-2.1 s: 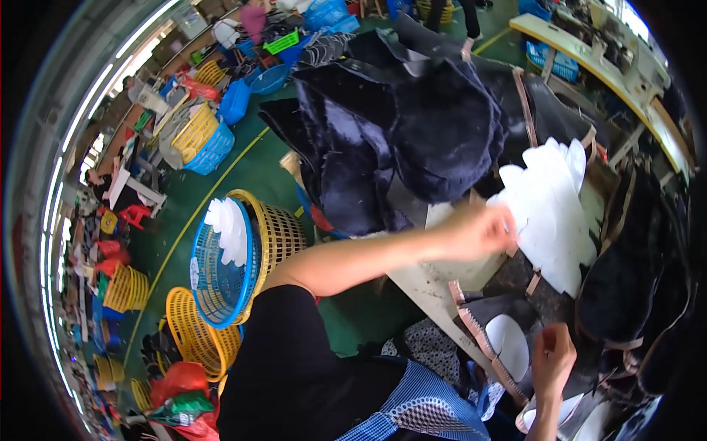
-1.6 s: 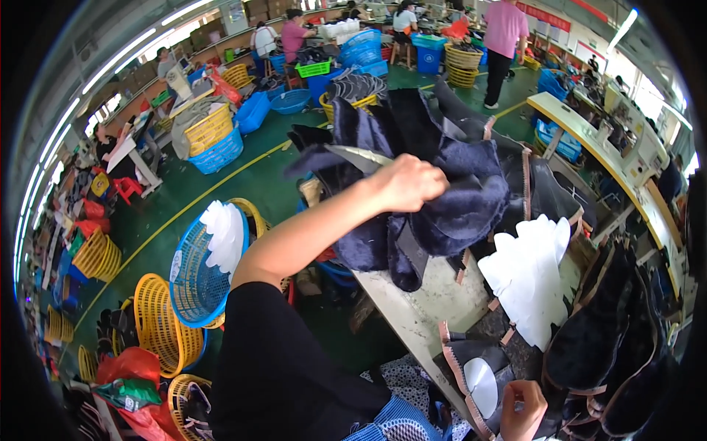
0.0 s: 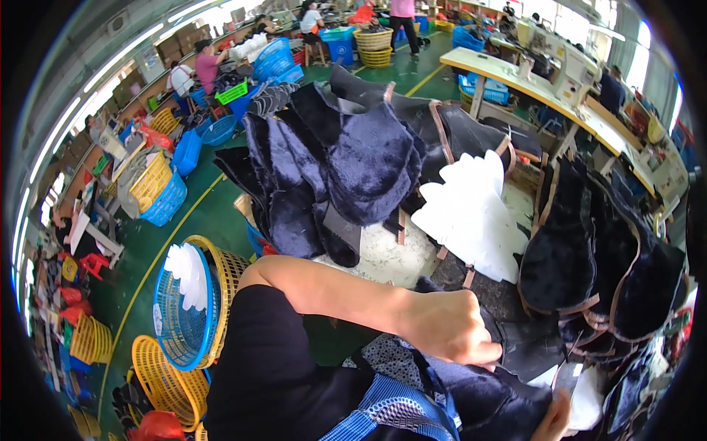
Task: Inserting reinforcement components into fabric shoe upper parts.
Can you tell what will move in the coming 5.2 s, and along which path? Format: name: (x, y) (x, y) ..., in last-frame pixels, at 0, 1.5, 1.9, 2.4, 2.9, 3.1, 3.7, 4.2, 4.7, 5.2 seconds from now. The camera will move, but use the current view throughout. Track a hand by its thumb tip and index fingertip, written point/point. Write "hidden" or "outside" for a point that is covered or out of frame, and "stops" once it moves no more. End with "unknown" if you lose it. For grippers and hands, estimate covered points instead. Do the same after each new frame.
black shoe upper with tan trim: (525, 347) (525, 347) (525, 347) (543, 336) (540, 333) (538, 333) (514, 345) (502, 325) (488, 302) (580, 281)
navy fur lining piece: (486, 391) (457, 350) (461, 348) (465, 346) (460, 347) (452, 355) (445, 351) (459, 361) (493, 284) (545, 364)
left hand: (482, 371)/(470, 348) (448, 308)/(430, 304) (449, 303)/(433, 303) (452, 305)/(439, 304) (449, 320)/(443, 320) (450, 323)/(437, 324) (453, 320)/(449, 319) (438, 326)/(457, 326) (466, 289)/(483, 298) (534, 271)/(544, 278)
right hand: (552, 406)/(569, 396) (491, 336)/(493, 341) (490, 329)/(496, 337) (476, 318)/(483, 309) (478, 331)/(482, 322) (475, 335)/(479, 328) (483, 357)/(495, 353) (486, 341)/(498, 339) (496, 346)/(524, 316) (569, 328)/(594, 315)

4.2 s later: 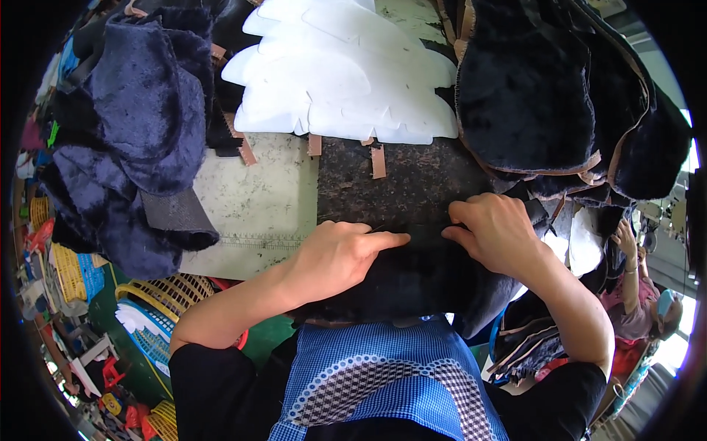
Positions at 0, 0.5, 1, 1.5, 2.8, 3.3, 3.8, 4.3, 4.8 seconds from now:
black shoe upper with tan trim: (473, 225) (439, 213) (601, 170) (626, 261) (440, 276) (424, 279) (466, 237) (435, 292) (449, 300)
navy fur lining piece: (425, 276) (437, 187) (552, 298) (548, 344) (412, 233) (409, 270) (415, 270) (435, 276) (471, 263)
left hand: (376, 248)/(403, 236) (391, 200)/(426, 198) (514, 152)/(531, 159) (598, 230)/(584, 219) unknown
right hand: (450, 234)/(466, 224) (479, 323)/(522, 277) (582, 243)/(618, 228) (600, 296)/(604, 275) (442, 292)/(451, 293) (470, 267)/(485, 238) (471, 252)/(484, 245) (462, 215)/(473, 207) (496, 210)/(504, 206)

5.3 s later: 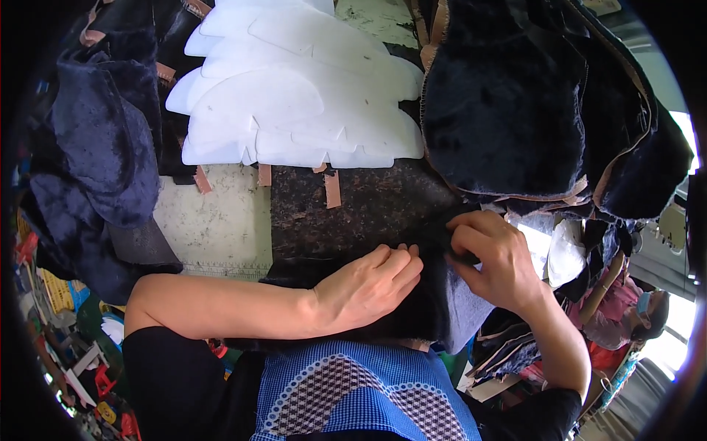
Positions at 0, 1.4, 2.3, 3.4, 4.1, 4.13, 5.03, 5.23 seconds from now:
black shoe upper with tan trim: hidden (442, 330) (462, 293) (444, 279) (461, 290) (452, 288) (492, 414) (660, 157)
navy fur lining piece: (433, 295) (460, 332) (481, 272) (450, 254) (451, 265) (443, 265) (468, 383) (653, 119)
left hand: (392, 288)/(408, 256) (483, 272)/(492, 259) (399, 294)/(465, 261) (381, 308)/(447, 294) (480, 227)/(478, 209) (470, 231)/(464, 213) (489, 345)/(516, 339) unknown
right hand: (457, 255)/(464, 243) (496, 266)/(512, 265) (504, 268)/(527, 245) (488, 230)/(504, 228) (455, 276)/(467, 272) (455, 275)/(467, 271) (504, 311)/(516, 275) (661, 202)/(661, 190)

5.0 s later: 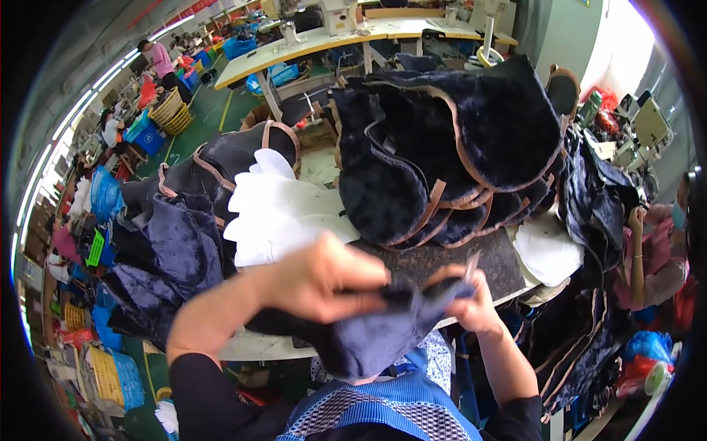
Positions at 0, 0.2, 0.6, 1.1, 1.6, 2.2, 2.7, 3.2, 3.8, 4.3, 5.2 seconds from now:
black shoe upper with tan trim: (370, 331) (415, 124) (520, 112) (495, 116) stops
navy fur lining piece: (370, 329) (432, 100) (531, 104) (513, 101) stops
black shoe upper with tan trim: (237, 152) (237, 152) (237, 152) (207, 132) (188, 98) (119, 189) (360, 300) (371, 299) (384, 291) (413, 293) (413, 293)
white curved toe reinforcement: (547, 248) (547, 248) (547, 248) (547, 248) (547, 248) (547, 248) (547, 248) (547, 248) (547, 248) (535, 246) (485, 256)
gray-black shoe upper with tan trim: hidden hidden hidden (231, 142) (231, 142) (258, 146) (251, 154) stops
left hand: (371, 297)/(387, 286) outside (377, 181)/(371, 162) (195, 134)/(207, 134) (155, 126)/(168, 117) (65, 172)/(87, 174) (411, 355)/(416, 319) (363, 231)/(379, 228) (385, 225)/(384, 214) (504, 276)/(510, 262) (472, 273)/(471, 266)
right hand: (435, 300)/(432, 272) (517, 125)/(513, 118) (549, 139)/(548, 132) (438, 280)/(438, 274) (268, 189)/(278, 142) (275, 134)/(270, 136) (489, 266)/(488, 252) (393, 252)/(394, 243) (412, 255)/(419, 228) (554, 248)/(562, 239) (527, 306)/(515, 296)

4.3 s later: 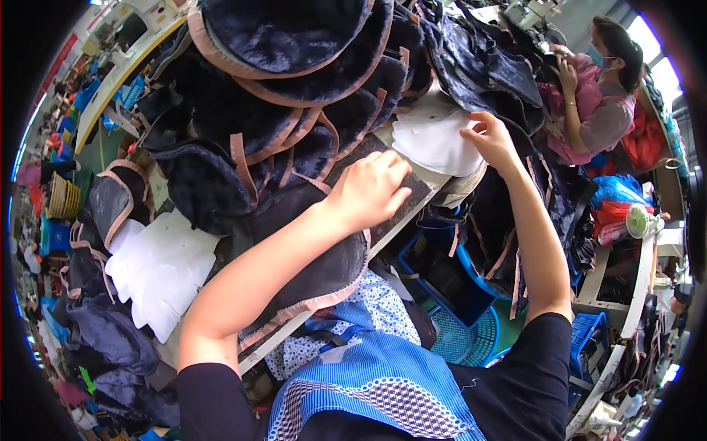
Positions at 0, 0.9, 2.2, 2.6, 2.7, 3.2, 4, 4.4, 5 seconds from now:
black shoe upper with tan trim: (304, 259) (304, 259) (269, 257) (254, 280) (244, 290) (193, 355) stops
white curved toe reinforcement: (436, 138) (338, 194) (334, 251) (313, 255) (306, 261) (277, 309) stops
white notched heel reinforcement: hidden hidden hidden hidden hidden (172, 292) (158, 222) (225, 321) (245, 305)
left hand: (403, 192)/(404, 173) (335, 223)/(334, 212) (333, 271)/(310, 270) (328, 333)/(320, 302) (326, 334)/(318, 305) (172, 326)/(160, 326) (160, 319)/(140, 320) (190, 351)/(208, 345) (212, 323)/(222, 330)
right hand: (461, 133)/(468, 119) (444, 221)/(424, 213) (382, 250)/(384, 265) (380, 235)/(403, 245) (367, 225)/(380, 225) (210, 282)/(205, 276) (154, 201)/(158, 203) (222, 318)/(220, 301) (249, 294)/(271, 301)

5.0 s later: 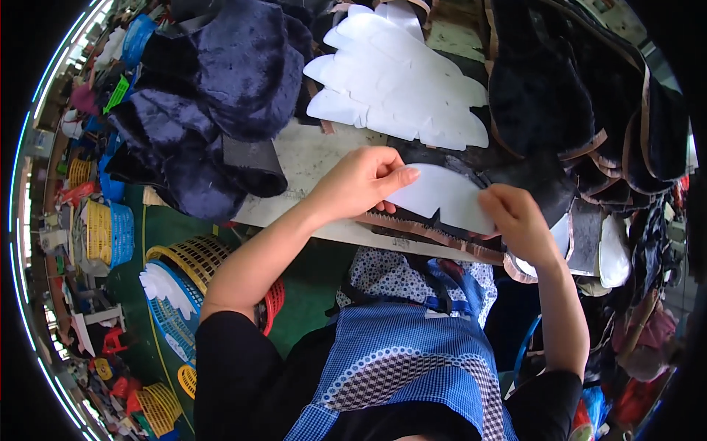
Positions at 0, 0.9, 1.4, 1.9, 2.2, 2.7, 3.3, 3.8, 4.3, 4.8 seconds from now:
black shoe upper with tan trim: (503, 204) (490, 206) (497, 192) (479, 200) (487, 194) (499, 192) (508, 201) (507, 204) (503, 199) (499, 165)
white curved toe reinforcement: (556, 240) (556, 240) (556, 261) (558, 261) (561, 263) (566, 268) (573, 274) (570, 271) (571, 273) hidden
white notched heel reinforcement: (440, 196) (446, 219) hidden hidden hidden hidden hidden hidden hidden hidden
left hand: (416, 178)/(401, 190) (409, 249)/(438, 193) (431, 190)/(435, 175) (430, 207)/(433, 201) (437, 209)/(430, 202) (457, 202)/(454, 194) (454, 211)/(451, 205) (452, 220)/(450, 213) (453, 209)/(461, 199) (462, 145)/(475, 144)
right hand: (479, 199)/(481, 222) (445, 234)/(447, 195) (448, 203)/(455, 186) (456, 215)/(449, 195) (449, 217)/(449, 202) (491, 219)/(492, 205) (489, 223)/(483, 213) (480, 232)/(482, 228) (494, 229)/(491, 218) (524, 174)/(514, 156)

